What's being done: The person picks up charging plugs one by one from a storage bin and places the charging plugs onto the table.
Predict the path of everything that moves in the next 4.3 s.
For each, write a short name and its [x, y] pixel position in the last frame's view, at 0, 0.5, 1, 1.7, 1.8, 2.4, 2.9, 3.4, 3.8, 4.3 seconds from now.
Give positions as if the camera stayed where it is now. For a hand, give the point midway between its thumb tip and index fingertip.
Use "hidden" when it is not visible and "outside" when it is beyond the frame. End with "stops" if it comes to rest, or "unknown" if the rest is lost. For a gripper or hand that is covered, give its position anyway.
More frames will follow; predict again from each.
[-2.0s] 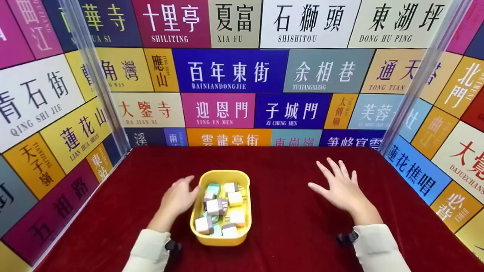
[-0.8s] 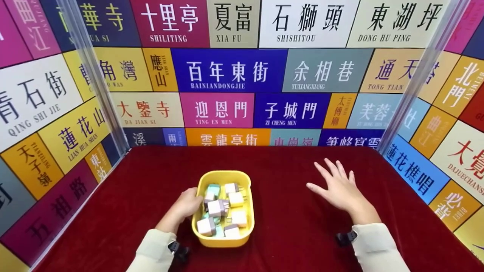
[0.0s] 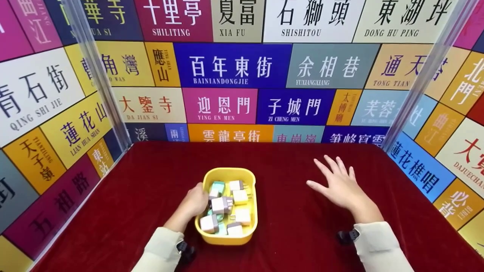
pink and white charging plug: [243, 215] [243, 215] [243, 215] [239, 213] [239, 215] hidden hidden [239, 213] [240, 208] [243, 201]
right hand: [316, 167] [300, 169] [268, 178] [244, 210] [244, 210] [243, 213] [243, 212] [243, 211] [240, 205] [243, 198]

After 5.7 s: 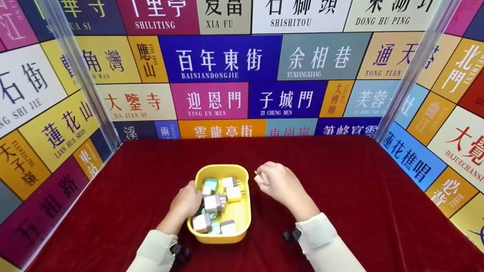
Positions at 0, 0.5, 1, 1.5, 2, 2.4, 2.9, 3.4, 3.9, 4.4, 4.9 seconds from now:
pink and white charging plug: [262, 178] [266, 179] [267, 183] stops
right hand: [262, 174] [267, 175] [271, 180] [270, 186] [273, 186] [271, 186] [268, 186] [268, 186] [268, 185] [268, 178] [254, 178]

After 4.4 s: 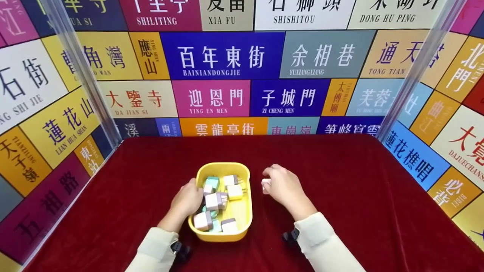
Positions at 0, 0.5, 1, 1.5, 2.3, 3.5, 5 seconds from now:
purple and white charging plug: [229, 225] [229, 225] [229, 225] [229, 225] [228, 225] [228, 219] [239, 201]
right hand: [269, 176] [256, 176] [242, 198] [233, 216] [233, 221] [233, 216] [240, 198]

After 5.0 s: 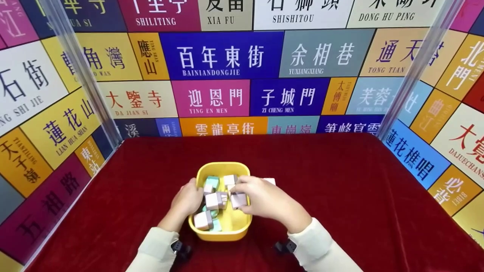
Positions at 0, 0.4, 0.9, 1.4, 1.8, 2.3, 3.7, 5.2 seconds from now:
purple and white charging plug: [239, 200] [249, 192] [259, 186] [268, 182] [278, 181] [283, 183] stops
right hand: [240, 197] [248, 189] [259, 184] [269, 179] [279, 178] [285, 179] stops

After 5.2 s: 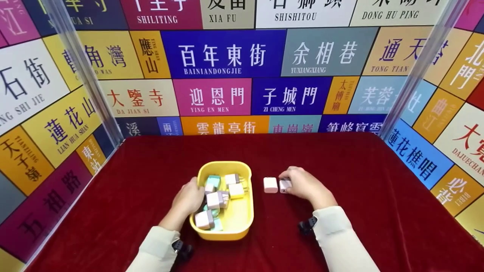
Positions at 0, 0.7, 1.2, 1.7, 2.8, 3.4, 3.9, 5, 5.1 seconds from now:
right hand: [287, 180] [288, 174] [282, 173] [273, 173] [244, 193] [224, 211] [215, 218] [220, 215] [220, 214]

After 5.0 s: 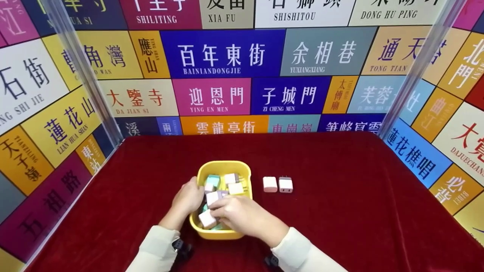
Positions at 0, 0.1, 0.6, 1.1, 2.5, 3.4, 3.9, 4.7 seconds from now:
purple and white charging plug: [207, 218] [207, 218] [208, 217] [207, 217] [216, 214] [227, 211] [229, 208] [257, 182]
right hand: [220, 214] [220, 213] [217, 217] [210, 212] [220, 211] [226, 209] [230, 206] [258, 178]

